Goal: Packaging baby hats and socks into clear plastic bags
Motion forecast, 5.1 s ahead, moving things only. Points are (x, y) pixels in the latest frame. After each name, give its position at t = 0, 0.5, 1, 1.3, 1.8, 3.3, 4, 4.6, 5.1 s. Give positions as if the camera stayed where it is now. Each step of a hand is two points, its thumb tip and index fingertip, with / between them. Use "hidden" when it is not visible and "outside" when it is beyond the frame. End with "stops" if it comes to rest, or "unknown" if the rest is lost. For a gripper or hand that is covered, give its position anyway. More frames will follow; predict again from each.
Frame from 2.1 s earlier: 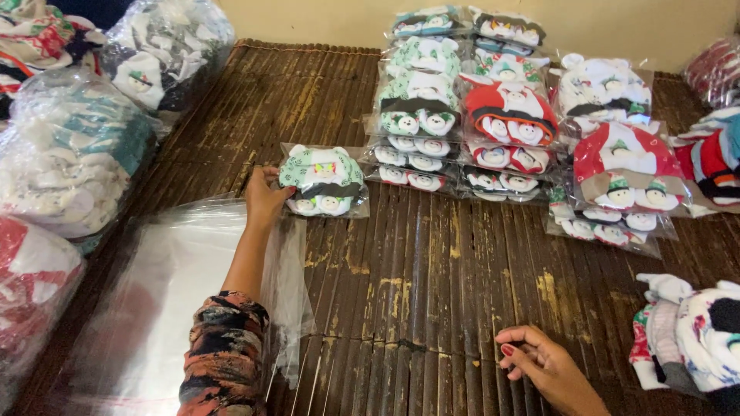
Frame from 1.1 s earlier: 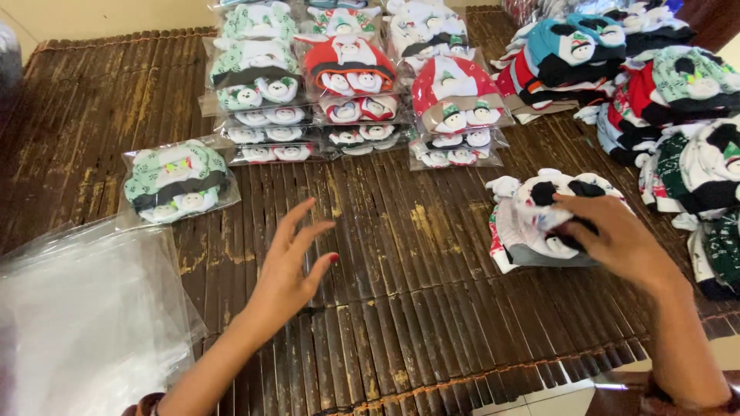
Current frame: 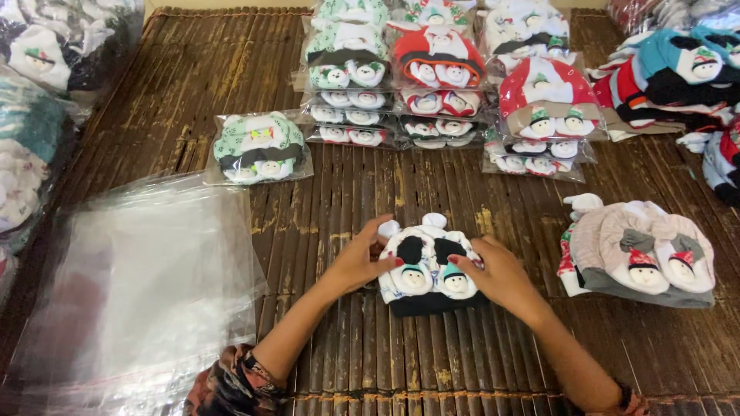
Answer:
white baby hat with black brim: (430, 268) (431, 258) (420, 253) (419, 241) (420, 249) (429, 247) (425, 246) (427, 243) (421, 239)
white snowman baby sock: (409, 263) (404, 251) (404, 250) (403, 244) (469, 232) (407, 295) (405, 295) (417, 289) (417, 289)
white snowman baby sock: (454, 267) (462, 246) (492, 243) (492, 243) (492, 243) (492, 243) (492, 243) (489, 240) (503, 239)
left hand: (400, 264)/(393, 218) (393, 249)/(382, 212) (375, 229)/(363, 203) (396, 249)/(394, 240) (411, 277)/(409, 272) (395, 257)/(406, 247) (412, 266)/(414, 264) (414, 269)/(415, 267) (429, 258)/(426, 253)
right hand: (459, 262)/(474, 263) (476, 237)/(471, 236) (454, 255)/(445, 237) (419, 262)/(408, 244) (493, 225)/(488, 225) (424, 309)/(414, 291) (438, 301)/(431, 291) (496, 278)/(482, 240) (518, 235)/(515, 224)

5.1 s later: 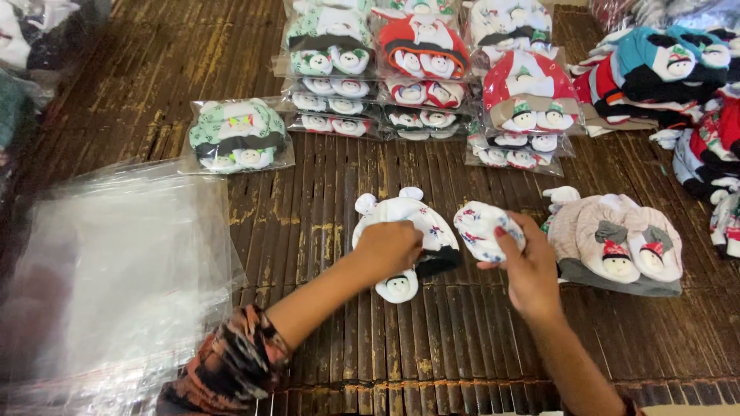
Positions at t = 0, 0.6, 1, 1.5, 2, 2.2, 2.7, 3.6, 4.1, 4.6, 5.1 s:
white snowman baby sock: (487, 231) (460, 256) (443, 271) (443, 271) (436, 272) stops
left hand: (413, 251)/(409, 245) (420, 253)/(421, 247) (408, 268)/(422, 251) (416, 270)/(431, 241) (395, 267)/(424, 242) (399, 261)/(418, 244) (382, 258)/(405, 247) (386, 259)/(404, 238) (215, 271)/(208, 244) (172, 271)/(166, 261) (195, 234)/(174, 211)
right hand: (501, 227)/(499, 216) (433, 276)/(427, 259) (460, 293)/(446, 269) (449, 285)/(459, 269) (458, 263)/(454, 250) (452, 249)/(448, 245) (441, 291)/(442, 272) (451, 259)/(441, 247) (451, 269)/(444, 256) (452, 270)/(445, 257) (454, 262)/(446, 247)

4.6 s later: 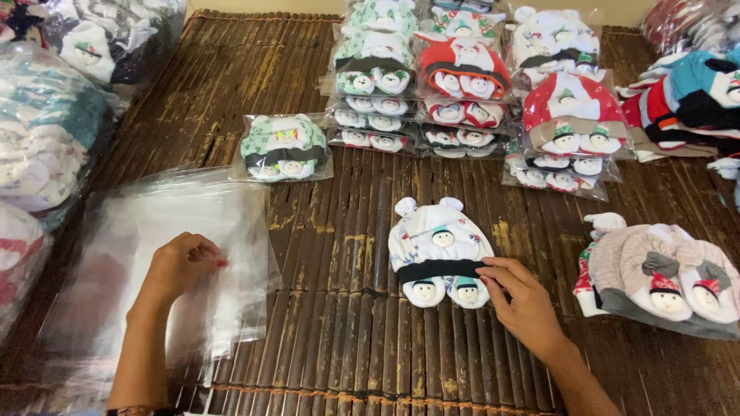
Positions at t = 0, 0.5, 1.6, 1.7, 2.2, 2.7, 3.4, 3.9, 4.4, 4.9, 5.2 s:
white baby hat with black brim: (441, 243) (438, 242) (439, 238) (439, 238) (443, 240) (450, 266) (516, 312) (455, 289) (444, 291) (446, 300) (436, 302)
white snowman baby sock: (424, 290) (424, 290) (424, 290) (424, 290) (424, 290) (441, 327) (514, 390) (475, 353) (461, 347) (471, 359) (466, 358)
white snowman baby sock: (467, 291) (467, 291) (467, 291) (467, 291) (467, 291) (487, 314) (560, 384) (495, 344) (488, 347) (494, 357) (485, 347)
clear plastic bag: (179, 272) (174, 274) (388, 218) (389, 215) (391, 212) (402, 210) (413, 222) (410, 213) (397, 207) (395, 209) (400, 217)
left hand: (222, 266)/(217, 256) (244, 233)/(229, 212) (398, 260)/(424, 241) (395, 255)/(417, 242) (386, 245)/(396, 228) (400, 230)/(400, 232) (436, 268)/(435, 278) (427, 263)/(430, 257) (424, 242)/(442, 227) (415, 234)/(426, 225) (418, 255)/(428, 248)
right hand: (487, 285)/(480, 272) (490, 277)/(482, 262) (451, 229)/(455, 247) (450, 232)/(454, 248) (468, 241)/(485, 250) (460, 274)/(469, 257) (560, 323)/(570, 270) (457, 282)/(463, 248) (445, 276)/(452, 258) (460, 290)/(449, 281) (452, 283)/(436, 264)

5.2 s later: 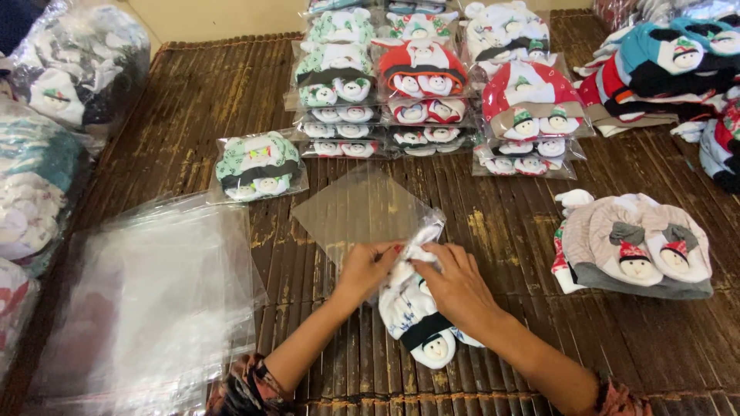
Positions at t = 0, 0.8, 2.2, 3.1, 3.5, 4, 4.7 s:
white baby hat with black brim: (416, 298) (420, 284) (410, 244) (421, 255) (417, 244) (404, 216) (411, 216)
white snowman baby sock: (432, 348) (425, 341) (418, 301) hidden hidden hidden (401, 260)
white snowman baby sock: (469, 336) (459, 332) (450, 287) (448, 309) hidden hidden (442, 254)
clear plastic bag: (370, 220) (367, 230) (388, 225) (411, 248) (412, 245) (406, 242) (417, 245)
left hand: (395, 255)/(404, 247) (401, 286)/(410, 249) (414, 308)/(418, 276) (418, 320)/(427, 279) (419, 300)/(433, 267) (418, 303)/(432, 274) (378, 281)/(376, 279)
right hand: (430, 278)/(412, 261) (440, 292)/(435, 271) (467, 264)/(454, 243) (489, 315)/(491, 269) (422, 329)/(426, 299) (402, 298)/(397, 246) (476, 246)/(473, 252)

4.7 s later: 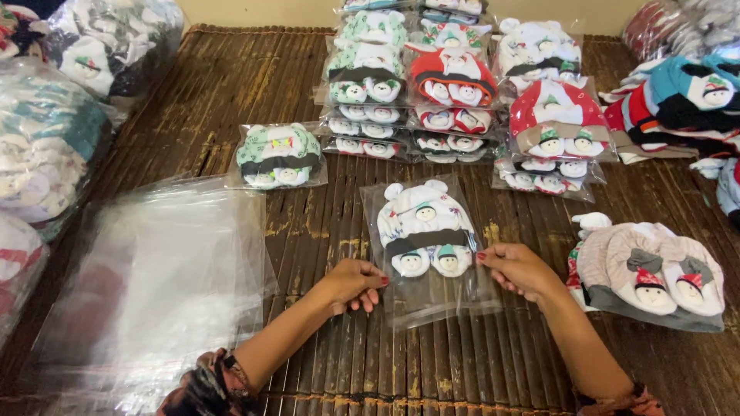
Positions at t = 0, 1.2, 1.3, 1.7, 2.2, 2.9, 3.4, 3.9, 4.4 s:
white baby hat with black brim: (424, 220) (422, 219) (423, 220) (420, 217) (420, 221) (280, 129) (275, 136) (267, 131) (267, 131)
white snowman baby sock: (410, 262) (402, 254) (403, 257) (398, 256) (400, 261) (266, 179) (255, 168) (247, 162) (247, 162)
white snowman baby sock: (451, 260) (443, 259) (444, 261) (439, 259) (441, 263) (309, 174) (290, 167) (280, 157) (280, 157)
clear plastic bag: (428, 248) (423, 229) (423, 230) (420, 229) (420, 232) (281, 139) (276, 146) (269, 141) (269, 141)
pink baby hat with gray brim: (650, 275) (650, 275) (650, 275) (650, 275) (650, 275) (650, 275) (650, 275) (650, 275) (630, 241)
pink baby sock with gray bow: (644, 277) (644, 277) (644, 277) (644, 277) (644, 277) (644, 277) (644, 277) (644, 277) (557, 272)
pink baby sock with gray bow: (695, 276) (695, 276) (695, 276) (695, 276) (695, 276) (695, 276) (695, 276) (695, 276) (600, 268)
left hand: (385, 280)/(382, 278) (369, 268)/(373, 265) (372, 273)/(375, 269) (371, 247)/(369, 256) (379, 242)/(366, 236) (253, 176)/(233, 146) (241, 166)/(235, 144) (272, 157)/(251, 119) (409, 244)/(422, 223)
right hand: (485, 255)/(480, 261) (480, 275)/(477, 274) (483, 265)/(479, 267) (469, 247)/(470, 253) (470, 255)/(475, 250) (342, 175)/(329, 156) (323, 177)/(314, 154) (525, 261)/(519, 238) (646, 264)/(631, 226)

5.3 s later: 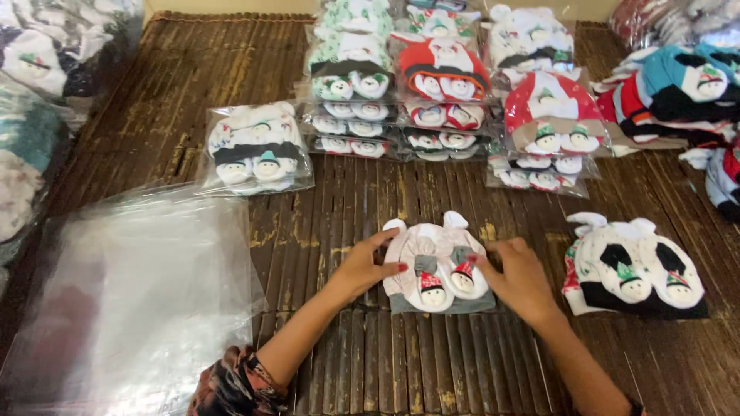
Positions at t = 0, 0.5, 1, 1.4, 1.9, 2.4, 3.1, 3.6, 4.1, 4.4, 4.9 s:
pink baby hat with gray brim: (437, 266) (420, 261) (424, 256) (422, 254) (420, 260) (417, 256) (421, 250) (425, 254) (422, 258) (422, 257) (425, 262)
pink baby sock with gray bow: (428, 276) (414, 267) (414, 267) (411, 263) (463, 237) (469, 235) (417, 295) (418, 297) (418, 298) (414, 295) (407, 311)
pink baby sock with gray bow: (465, 267) (451, 259) (498, 255) stops
left hand: (406, 269)/(398, 231) (385, 253)/(380, 210) (381, 235)/(376, 204) (381, 237)/(373, 207) (423, 302)/(417, 283) (406, 272)/(409, 269) (422, 278)/(427, 271) (421, 274)/(424, 274) (390, 250)/(376, 213) (387, 254)/(396, 230) (382, 251)/(397, 240)
right hand: (480, 258)/(488, 250) (451, 257)/(468, 248) (501, 251)/(521, 220) (423, 296)/(411, 264) (481, 242)/(478, 234) (486, 233)/(483, 227) (413, 304)/(415, 281) (402, 313)/(420, 299) (424, 318)/(430, 293) (424, 309)/(417, 281) (411, 334)/(413, 309)

